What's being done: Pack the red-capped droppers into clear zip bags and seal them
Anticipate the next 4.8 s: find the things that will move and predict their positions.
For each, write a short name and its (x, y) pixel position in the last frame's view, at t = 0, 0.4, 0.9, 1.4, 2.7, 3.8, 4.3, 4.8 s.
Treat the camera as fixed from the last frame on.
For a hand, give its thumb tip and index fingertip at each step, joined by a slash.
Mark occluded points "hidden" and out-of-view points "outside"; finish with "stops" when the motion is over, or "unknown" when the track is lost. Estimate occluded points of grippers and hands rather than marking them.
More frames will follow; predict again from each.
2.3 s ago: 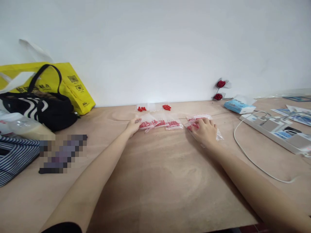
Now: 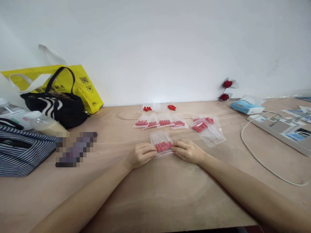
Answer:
clear zip bag of red-capped droppers: (162, 143) (162, 142) (163, 140) (162, 140) (139, 138) (158, 119) stops
clear zip bag of red-capped droppers: (208, 133) (208, 133) (208, 133) (208, 133) (208, 133) (206, 131) (197, 130) (163, 126)
left hand: (155, 154)/(158, 155) (155, 154)/(158, 154) (159, 150)/(162, 149) (163, 150)/(165, 150) (137, 141)/(136, 134) (155, 143)/(156, 141) (161, 142)/(159, 135) (158, 132)/(158, 127)
right hand: (174, 151)/(172, 151) (176, 150)/(174, 151) (174, 148)/(174, 150) (173, 149)/(171, 150) (172, 152)/(169, 150) (205, 122)/(208, 122) (198, 115)/(200, 120) (172, 126)/(172, 122)

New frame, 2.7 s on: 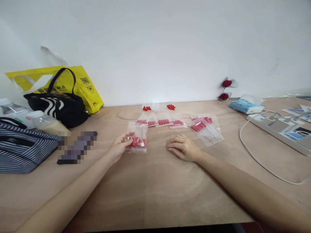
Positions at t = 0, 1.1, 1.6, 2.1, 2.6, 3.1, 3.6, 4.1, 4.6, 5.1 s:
clear zip bag of red-capped droppers: (138, 137) (156, 119) stops
clear zip bag of red-capped droppers: (207, 131) (205, 130) (195, 130) (160, 125) (159, 140) (158, 139) (158, 139) (157, 138) (158, 139) (160, 142)
left hand: (136, 140)/(135, 134) (153, 142)/(154, 141) (159, 141)/(158, 134) (156, 131)/(157, 127) (154, 143)/(159, 142) (154, 151)/(157, 151) (152, 151)/(157, 152) (154, 151)/(157, 152) (153, 151)/(157, 152) (153, 154)/(157, 154)
right hand: (170, 151)/(168, 149) (204, 122)/(207, 122) (196, 115)/(198, 120) (170, 125)/(170, 121) (171, 146)/(169, 146) (171, 145)/(172, 146) (173, 143)/(174, 146) (159, 150)/(161, 152) (173, 143)/(173, 147) (173, 147)/(166, 144)

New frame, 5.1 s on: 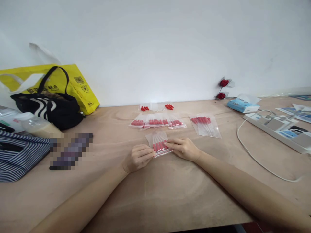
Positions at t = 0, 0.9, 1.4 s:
clear zip bag of red-capped droppers: (159, 144) (177, 119) (178, 119)
left hand: (153, 155)/(157, 156) (153, 151)/(156, 146) (153, 151)/(157, 146)
right hand: (172, 148)/(165, 145) (188, 123)/(184, 122) (203, 121)/(213, 121)

